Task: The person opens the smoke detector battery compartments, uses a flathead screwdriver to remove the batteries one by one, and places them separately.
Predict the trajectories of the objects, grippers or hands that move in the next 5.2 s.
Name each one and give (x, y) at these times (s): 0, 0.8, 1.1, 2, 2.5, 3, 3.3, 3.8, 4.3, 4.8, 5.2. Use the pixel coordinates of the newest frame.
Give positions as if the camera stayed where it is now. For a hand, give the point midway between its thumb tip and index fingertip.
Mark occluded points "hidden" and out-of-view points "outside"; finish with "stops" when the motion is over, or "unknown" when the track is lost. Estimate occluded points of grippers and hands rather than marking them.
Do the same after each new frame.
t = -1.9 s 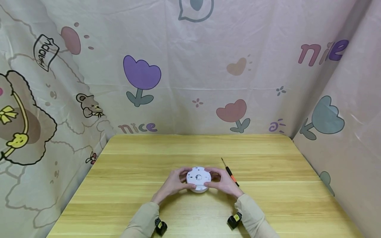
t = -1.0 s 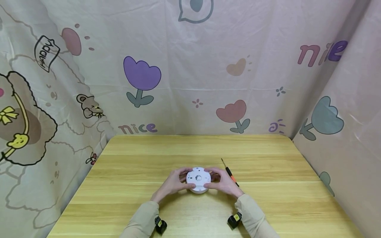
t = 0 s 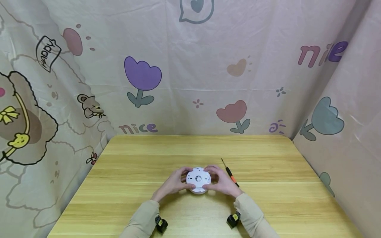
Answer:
white oblong mounting plate: (199, 178) (199, 178) (201, 177) (209, 178) (216, 175) (225, 172) (231, 171) (240, 170) (246, 170) (249, 170) (249, 169)
right hand: (200, 181) (200, 182) (202, 181) (211, 182) (218, 179) (228, 177) (234, 176) (242, 175) (248, 175) (251, 174) (252, 174)

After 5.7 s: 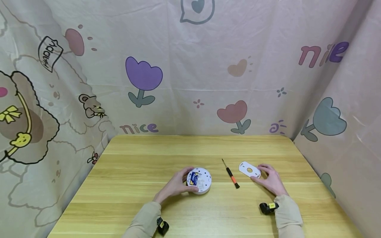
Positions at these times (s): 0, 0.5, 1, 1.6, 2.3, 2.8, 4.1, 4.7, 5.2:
right hand: (252, 175) (252, 175) (253, 173) (253, 170) (251, 170) (242, 174) (229, 181) stops

